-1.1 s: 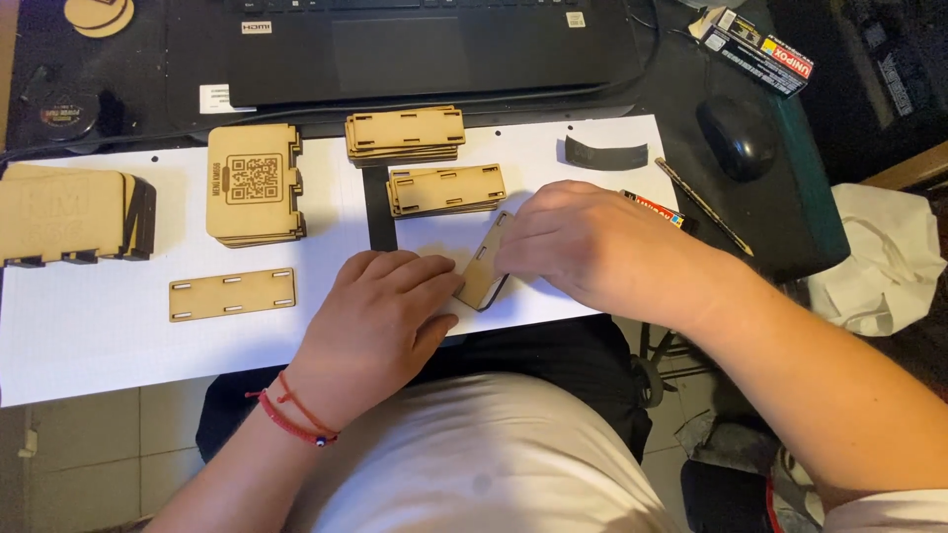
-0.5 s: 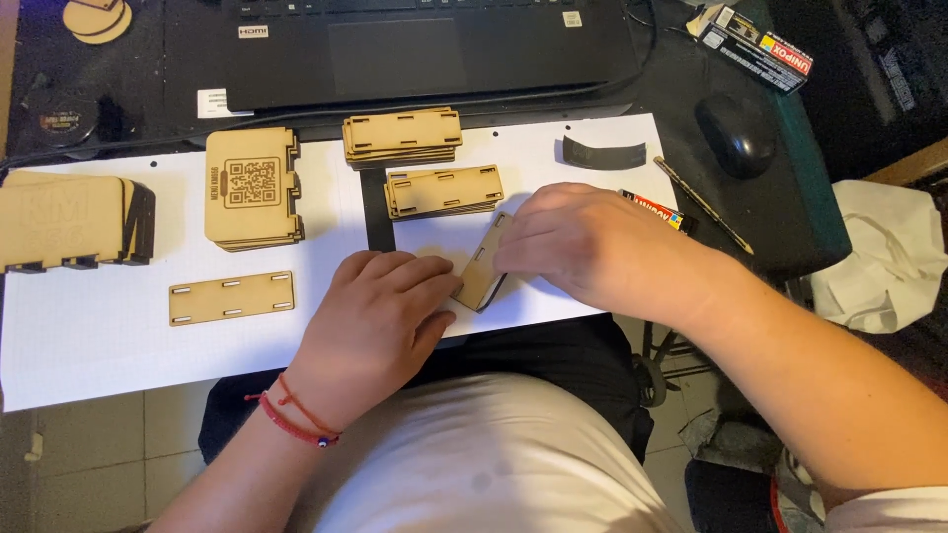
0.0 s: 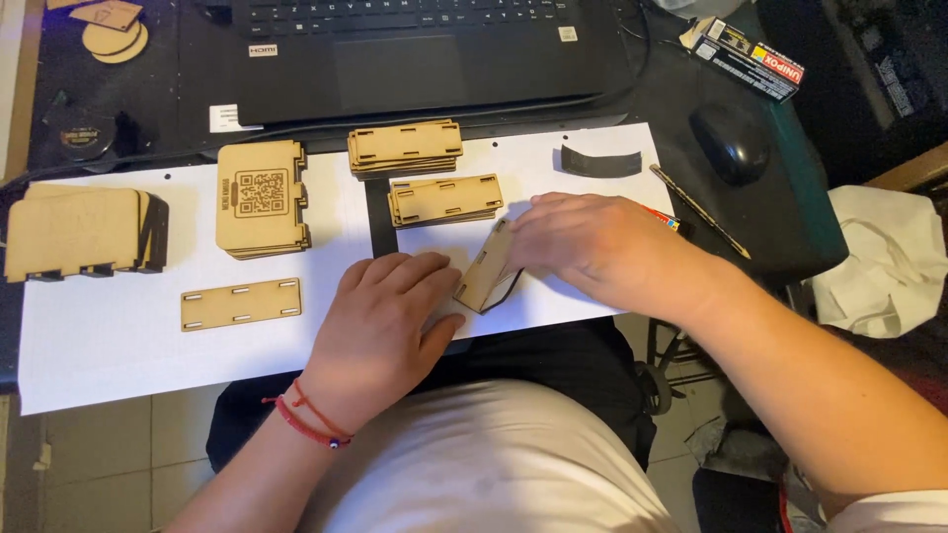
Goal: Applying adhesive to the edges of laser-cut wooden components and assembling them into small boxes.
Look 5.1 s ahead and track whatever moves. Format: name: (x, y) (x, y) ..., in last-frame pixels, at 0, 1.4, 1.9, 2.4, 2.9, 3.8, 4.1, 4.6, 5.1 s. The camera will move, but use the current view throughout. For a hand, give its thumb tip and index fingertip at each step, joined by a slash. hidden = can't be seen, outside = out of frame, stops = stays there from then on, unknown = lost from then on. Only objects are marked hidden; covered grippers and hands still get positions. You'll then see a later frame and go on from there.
wooden panel with slotted strip attached: (486, 268) (510, 256) (508, 266) (508, 272) (507, 268) (501, 263) stops
left hand: (455, 320)/(457, 281) (447, 286)/(434, 215) (446, 292)/(446, 243) (452, 287)/(454, 291) (448, 285)/(448, 293) (453, 278)/(421, 317) (448, 281)/(421, 316) (449, 282)/(451, 283) (452, 285)/(445, 288)
right hand: (524, 264)/(506, 269) (589, 266)/(593, 191) (481, 250)/(493, 272) (472, 265)/(497, 269) (472, 260)/(503, 265) (500, 217)/(502, 221) (611, 252)/(603, 241) (554, 273)/(553, 259) (549, 278)/(545, 270)

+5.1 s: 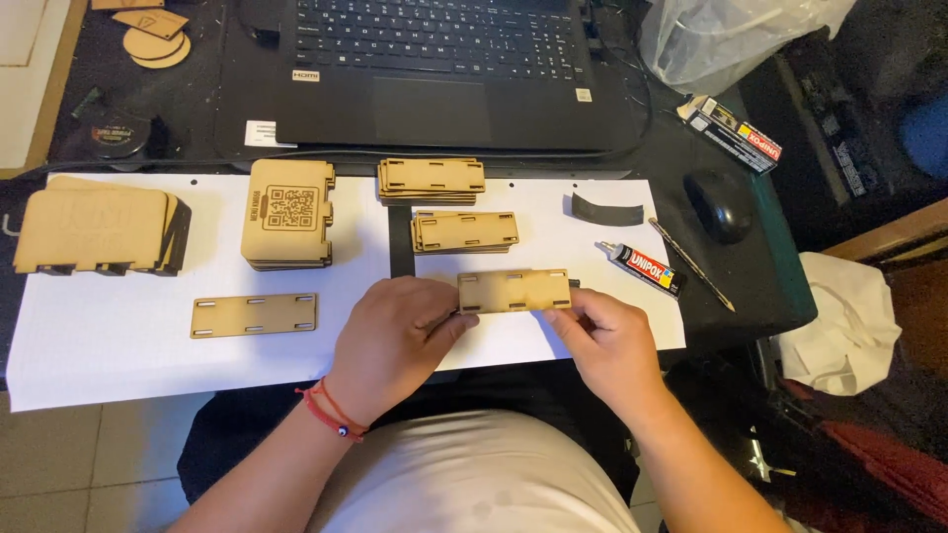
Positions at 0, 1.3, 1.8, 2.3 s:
wooden panel with slotted strip attached: (514, 292) (512, 291) (480, 272) (471, 266)
slotted wooden strip: (467, 230) (465, 227) (414, 169) (415, 194)
left hand: (468, 314)/(460, 316) (434, 251)/(437, 213) (387, 211)/(375, 165) (383, 234)/(371, 190)
right hand: (554, 314)/(551, 307) (552, 310)/(547, 305) (531, 294)/(527, 302) (526, 283)/(521, 295)

